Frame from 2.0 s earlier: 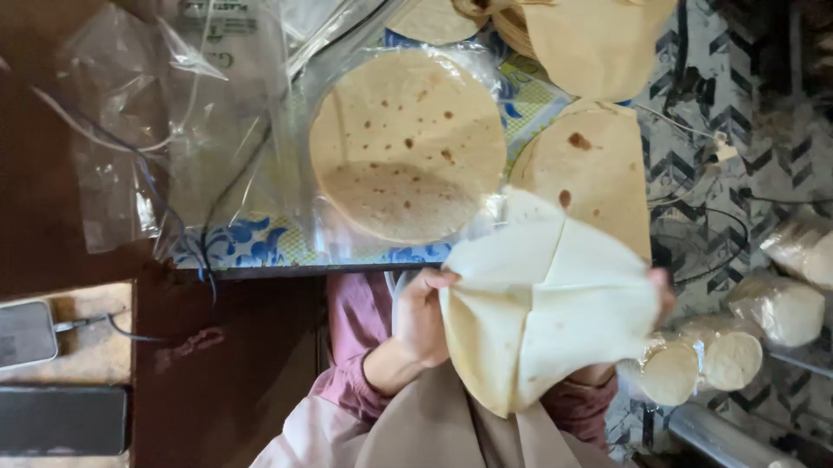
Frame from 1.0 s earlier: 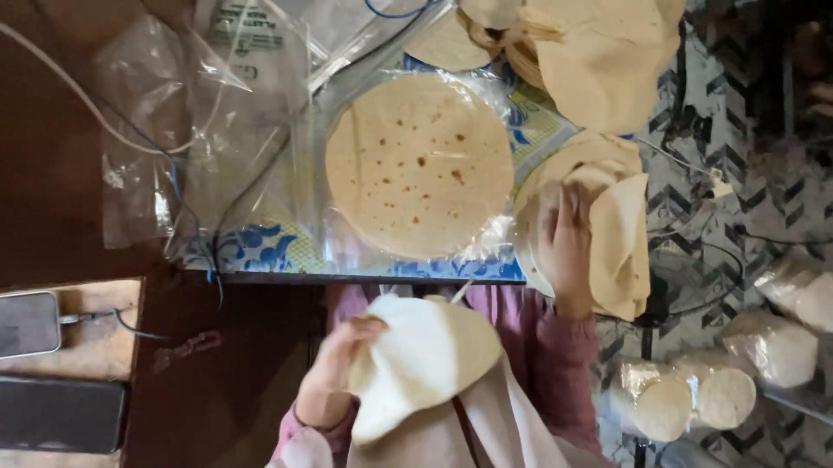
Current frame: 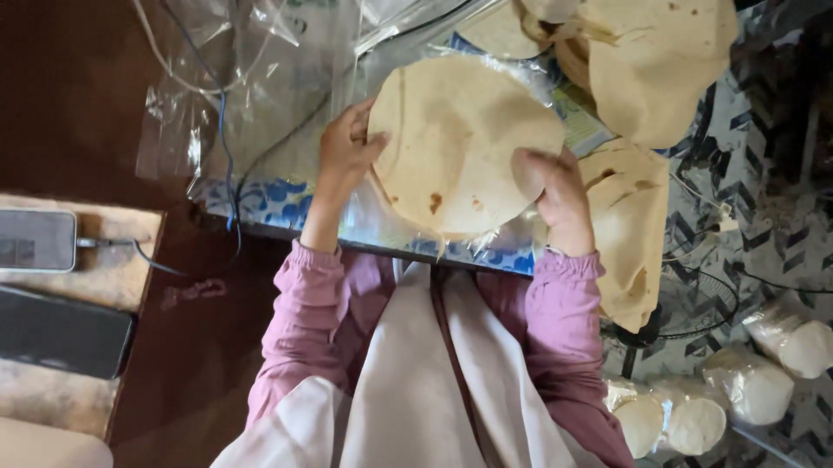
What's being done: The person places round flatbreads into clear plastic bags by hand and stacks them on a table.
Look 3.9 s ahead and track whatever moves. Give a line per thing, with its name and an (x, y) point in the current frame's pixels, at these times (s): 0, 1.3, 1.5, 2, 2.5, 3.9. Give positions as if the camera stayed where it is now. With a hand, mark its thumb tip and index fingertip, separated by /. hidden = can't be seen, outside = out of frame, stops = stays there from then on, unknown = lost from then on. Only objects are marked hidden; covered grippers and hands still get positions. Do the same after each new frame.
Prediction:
clear plastic sheet: hidden (270, 110) (264, 110) (278, 120) (444, 141) (444, 215)
left hand: (389, 136)/(382, 105) (310, 158)/(295, 136) (326, 151)/(277, 107) (226, 110)/(212, 101) (465, 197)/(461, 188) (365, 165)/(350, 105)
right hand: (528, 158)/(529, 138) (510, 181)/(520, 146) (510, 183)/(520, 147) (508, 181)/(519, 146) (479, 190)/(475, 180) (489, 238)/(499, 206)

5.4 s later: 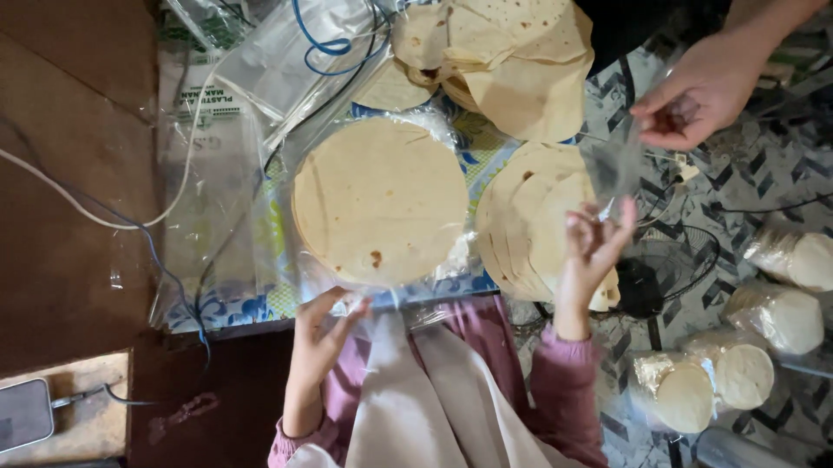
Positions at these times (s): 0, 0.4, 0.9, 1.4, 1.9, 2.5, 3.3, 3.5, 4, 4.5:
round flatbread with one long brown mark: (553, 227) (553, 227) (553, 227) (553, 227) (553, 227) (553, 227) (553, 227) (553, 227) (553, 227) (577, 248)
clear plastic sheet: (410, 286) (408, 259) (372, 214) (384, 206) (383, 202) (381, 205) (375, 198) stops
left hand: (361, 309)/(364, 299) (335, 259)/(356, 258) (285, 215)/(293, 208) (287, 174)/(288, 168) (294, 196)/(282, 186) (308, 249)/(283, 230) (308, 267)/(266, 222) (327, 224)/(299, 194) (388, 212)/(345, 166) (377, 207)/(337, 166)
right hand: (574, 221)/(609, 201) (461, 283)/(445, 281) (445, 245)/(448, 248) (465, 172)/(462, 159) (459, 183)/(467, 156) (452, 215)/(464, 167) (461, 229)/(467, 177) (436, 198)/(439, 160) (395, 159)/(402, 126) (527, 247)/(557, 218)

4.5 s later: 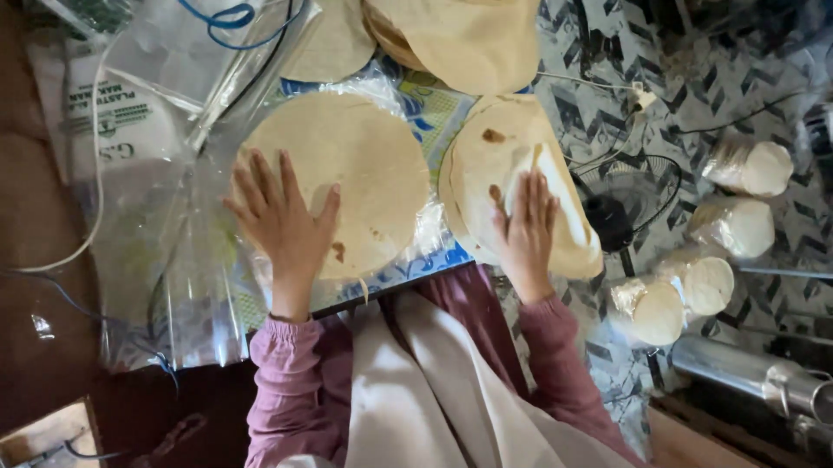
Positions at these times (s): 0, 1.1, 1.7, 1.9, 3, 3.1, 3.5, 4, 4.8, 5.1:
round flatbread with one long brown mark: (547, 202) (403, 276) (339, 296) (380, 312) (328, 171) (331, 172) (332, 183) stops
clear plastic sheet: hidden hidden hidden hidden hidden hidden (178, 292) (157, 253) (311, 210) (308, 225)
left hand: (335, 191)/(281, 153) (406, 302)/(352, 223) (359, 364)/(368, 260) (343, 308)/(340, 248) (295, 225)/(205, 205) (298, 229)/(205, 209) (326, 232)/(279, 202) (206, 265)/(194, 255) (373, 294)/(267, 257) (300, 250)/(293, 220)
right hand: (498, 208)/(524, 173) (488, 241)/(468, 235) (401, 325)/(364, 321) (427, 266)/(409, 265) (399, 174)/(409, 101) (402, 172)/(411, 101) (352, 207)/(348, 158) (344, 221)/(338, 169) (340, 228)/(355, 232) (358, 199)/(366, 224)

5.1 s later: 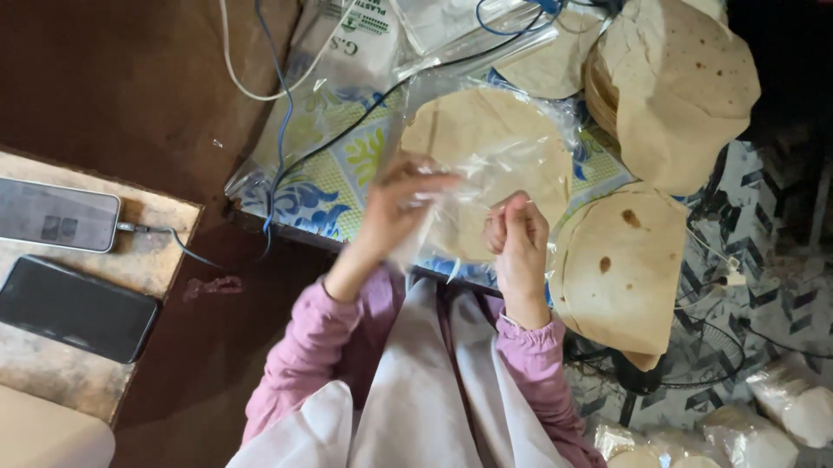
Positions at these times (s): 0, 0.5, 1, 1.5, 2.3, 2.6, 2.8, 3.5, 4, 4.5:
clear plastic sheet: (469, 195) (494, 188) (547, 231) (481, 261) (470, 196) (479, 183) stops
left hand: (438, 209)/(458, 183) (433, 198)/(443, 180) (402, 171)/(394, 120) (427, 234)/(464, 238) (406, 107)/(408, 126) (406, 144)/(399, 130) (399, 140)/(393, 125) (348, 144)/(355, 134) (335, 144)/(348, 137) (341, 147)/(352, 141)
right hand: (517, 202)/(502, 225) (518, 207)/(506, 202) (529, 234)/(552, 218) (466, 311)/(462, 282) (559, 202)/(572, 192) (571, 197)/(565, 199) (563, 198)/(563, 203) (675, 259)/(686, 263) (688, 271)/(676, 281) (687, 279)/(693, 282)

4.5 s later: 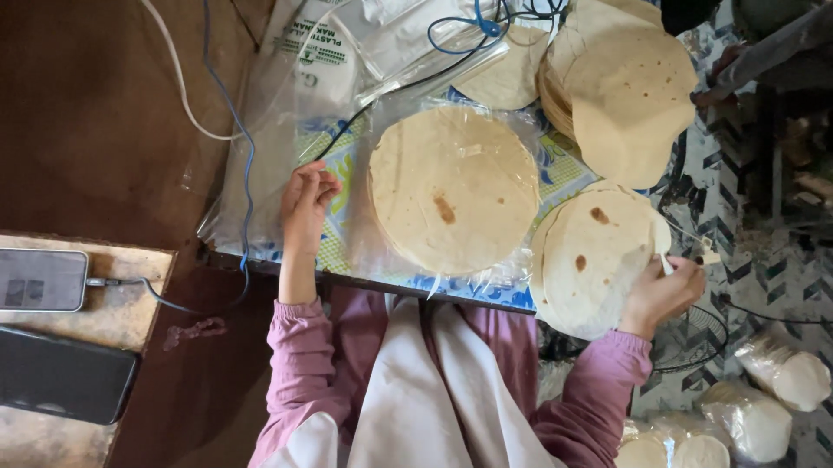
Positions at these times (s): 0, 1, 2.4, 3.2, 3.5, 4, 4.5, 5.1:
round flatbread with two dark spots: (599, 263) (570, 428) (459, 182) stops
clear plastic sheet: hidden (267, 173) (281, 169) (473, 252) (480, 217) (466, 207) (462, 260) (498, 304)
left hand: (311, 174)/(322, 166) (493, 414)/(500, 392) (307, 185)/(283, 169) (429, 258)/(418, 212) (447, 265)/(433, 222) (397, 234)/(389, 233) (400, 258)/(396, 217) (478, 305)/(474, 254)
right hand: (659, 262)/(665, 265) outside (542, 204)/(554, 183) (473, 250)/(486, 263) (459, 261)/(458, 250) (523, 267)/(514, 252) (512, 247)/(508, 265) (500, 281)/(496, 286)

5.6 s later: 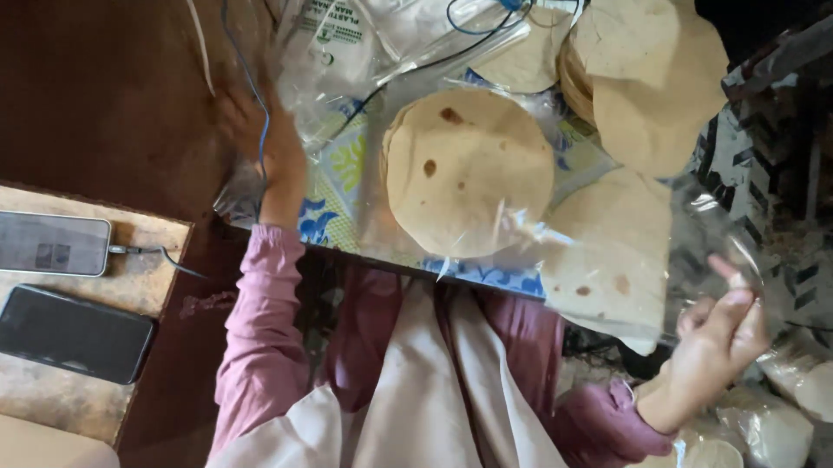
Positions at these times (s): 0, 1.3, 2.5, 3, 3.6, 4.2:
round flatbread with two light brown spots: (609, 250) (609, 250) (609, 250) (609, 250) (615, 267) (641, 276)
clear plastic sheet: (631, 254) (465, 183) stops
crinkled clear plastic sheet: (286, 110) (279, 156) (279, 156) (279, 156) (282, 106) (357, 111)
left hand: (280, 115)/(265, 77) (420, 148)/(396, 114) (409, 168)/(404, 134) (413, 183)/(405, 135) (232, 89)/(265, 75) (381, 197)/(381, 174)
right hand: (744, 291)/(708, 289) (526, 172)/(549, 118) (534, 179)/(547, 148) (494, 213)/(531, 167) (674, 277)/(664, 284) (683, 299)/(699, 301)

